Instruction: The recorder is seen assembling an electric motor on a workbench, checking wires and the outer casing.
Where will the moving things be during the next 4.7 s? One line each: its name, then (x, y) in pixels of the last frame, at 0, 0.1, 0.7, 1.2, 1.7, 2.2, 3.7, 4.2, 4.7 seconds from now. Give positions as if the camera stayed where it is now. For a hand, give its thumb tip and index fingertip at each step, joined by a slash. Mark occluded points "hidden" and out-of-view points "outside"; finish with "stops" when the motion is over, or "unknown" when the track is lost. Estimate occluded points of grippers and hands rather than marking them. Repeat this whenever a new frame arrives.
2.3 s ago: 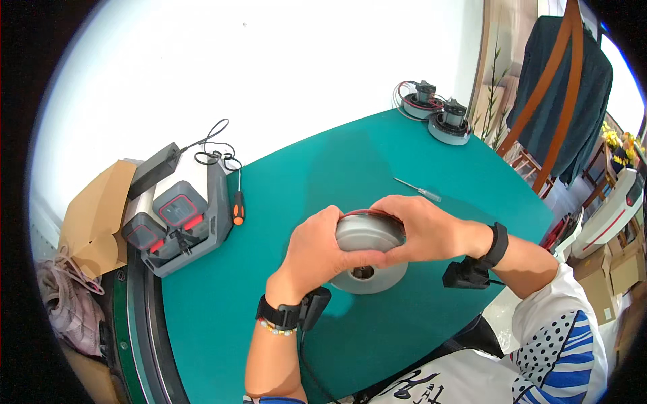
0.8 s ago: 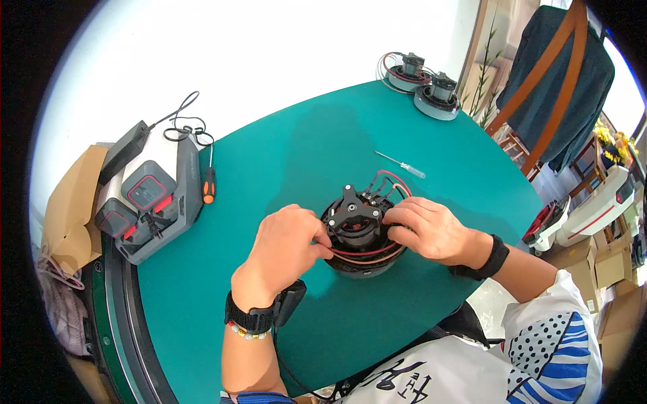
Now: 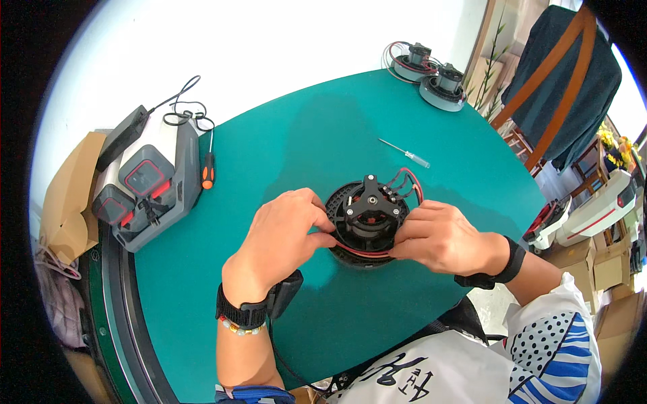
wired electric motor with silver casing: (368, 223) (369, 222) (369, 222) (372, 225) (374, 223) (377, 221) (368, 228) (377, 235) (481, 138)
left hand: (326, 243)/(328, 226) (329, 243)/(331, 222) (333, 243)/(334, 203) (340, 252)/(341, 212) (334, 240)/(332, 210) (336, 234)/(329, 219) (329, 227)/(317, 200) (331, 237)/(316, 199) (327, 232)/(310, 197)
right hand: (408, 259)/(401, 251) (407, 258)/(399, 252) (405, 263)/(409, 260) (401, 266)/(401, 261) (408, 286)/(394, 275) (407, 296)/(397, 286) (374, 251)/(348, 192) (386, 254)/(361, 203) (474, 143)/(476, 106)

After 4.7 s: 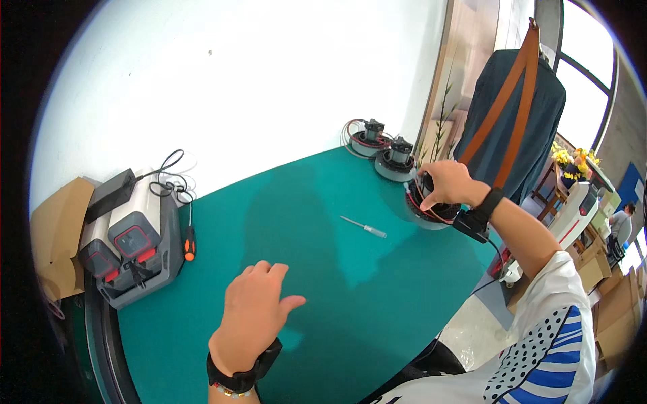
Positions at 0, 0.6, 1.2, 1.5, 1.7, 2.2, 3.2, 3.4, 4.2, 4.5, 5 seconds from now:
wired electric motor with silver casing: (430, 204) (431, 195) (435, 189) stops
left hand: (300, 303)/(283, 275) (299, 313)/(282, 288) (299, 309)/(283, 281) (307, 309)/(294, 282) (297, 310)/(283, 294) outside outside outside outside outside outside
right hand: (424, 210)/(423, 175) (426, 194)/(431, 170) (436, 225)/(436, 204) (433, 312)/(431, 294) (424, 312)/(423, 286) (408, 312)/(399, 292) (409, 301)/(405, 286) (411, 304)/(408, 288) (406, 315)/(407, 298) (398, 317)/(399, 300) (397, 314)/(397, 298)

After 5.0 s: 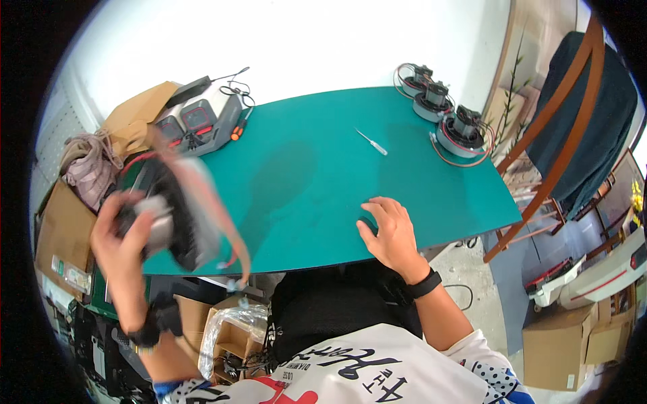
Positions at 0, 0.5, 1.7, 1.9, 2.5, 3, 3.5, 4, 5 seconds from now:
wired electric motor with silver casing: (174, 217) (294, 161) (281, 166) (285, 163) stops
left hand: (144, 218)/(135, 204) (300, 155)/(280, 138) (291, 155)/(267, 144) (278, 161)/(283, 140) (269, 191)/(264, 176) (284, 190)/(286, 188) (277, 202)/(279, 203) (261, 209)/(263, 210) (273, 200)/(272, 204)
right hand: (361, 224)/(366, 207) (359, 229)/(363, 212) (361, 227)/(365, 213) (360, 227)/(365, 214) (362, 225)/(365, 211) (299, 207)/(302, 190) (297, 188)/(293, 189) (318, 187)/(311, 182) (303, 205)/(299, 217)

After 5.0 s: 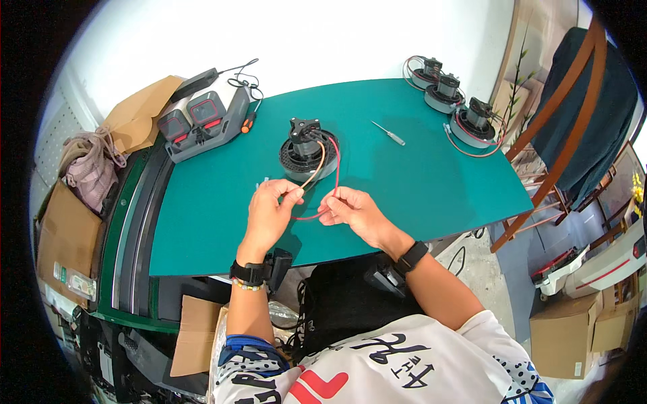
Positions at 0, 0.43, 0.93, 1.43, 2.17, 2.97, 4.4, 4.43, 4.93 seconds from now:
left hand: (298, 189)/(297, 193) (283, 190)/(284, 190) (308, 211)/(311, 209) (265, 195)/(262, 192) (304, 210)/(304, 203) (289, 210)/(296, 206) (325, 221)/(333, 219) (329, 221)/(338, 220) (352, 228)/(359, 239)
right hand: (329, 194)/(324, 206) (355, 183)/(346, 195) (341, 188)/(331, 193) (347, 189)/(339, 198) (351, 186)/(340, 199) (346, 189)/(328, 211) (375, 208)/(364, 184) (369, 214)/(358, 190) (352, 209)/(335, 183)

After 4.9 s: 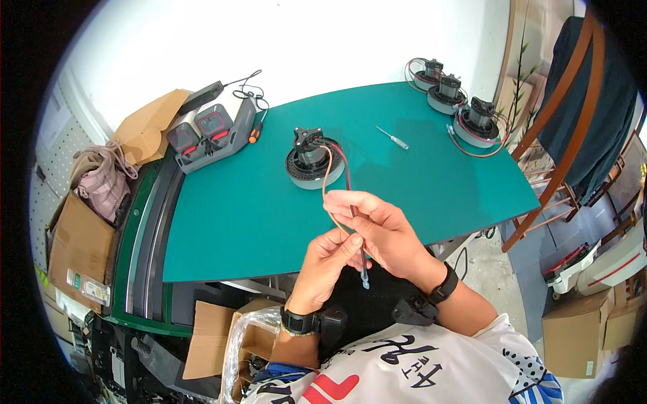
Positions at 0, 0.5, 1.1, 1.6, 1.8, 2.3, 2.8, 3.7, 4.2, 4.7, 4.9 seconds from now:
wired electric motor with silver casing: (313, 160) (313, 160) (318, 161) (326, 163) (322, 161) (320, 157) (322, 155) (316, 154) (320, 150) (322, 151) (326, 152)
left hand: (356, 234)/(363, 244) (323, 203)/(330, 220) (326, 159)/(304, 125) (334, 161)/(313, 130) (321, 168)/(317, 132) (324, 151)/(312, 125) (327, 159)/(315, 123) (311, 162)/(305, 124) (312, 150)/(305, 128) (316, 153)/(307, 131) (316, 157)/(309, 134)
right hand: (354, 216)/(337, 191) (358, 207)/(337, 183) (351, 136)/(355, 172) (391, 91)/(386, 110) (386, 90)/(390, 104) (354, 87)/(355, 92) (355, 98)/(354, 105) (316, 158)/(313, 122) (317, 144)/(317, 122) (319, 152)/(316, 123) (325, 160)/(314, 123)

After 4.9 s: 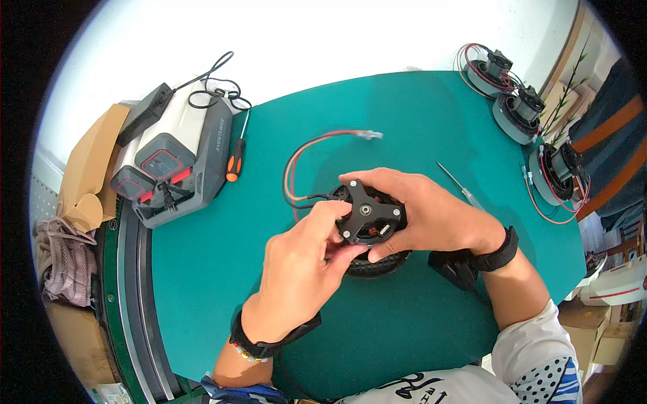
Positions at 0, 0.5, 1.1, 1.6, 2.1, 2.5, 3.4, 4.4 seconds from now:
wired electric motor with silver casing: (369, 225) (363, 227) (359, 212) (359, 206) (355, 184) (347, 168) (350, 176) (355, 186)
left hand: (358, 249)/(345, 209) (349, 257)/(327, 194) (361, 245)/(341, 198) (341, 257)/(348, 169) (343, 233)/(349, 176) (326, 211)/(326, 169) (328, 208)/(301, 160) (355, 231)/(322, 172)
right hand: (375, 253)/(348, 176) (379, 251)/(356, 181) (363, 223)/(356, 177) (370, 190)/(367, 157) (373, 234)/(370, 148) (367, 209)/(370, 160) (376, 175)/(390, 166) (383, 193)/(380, 133)

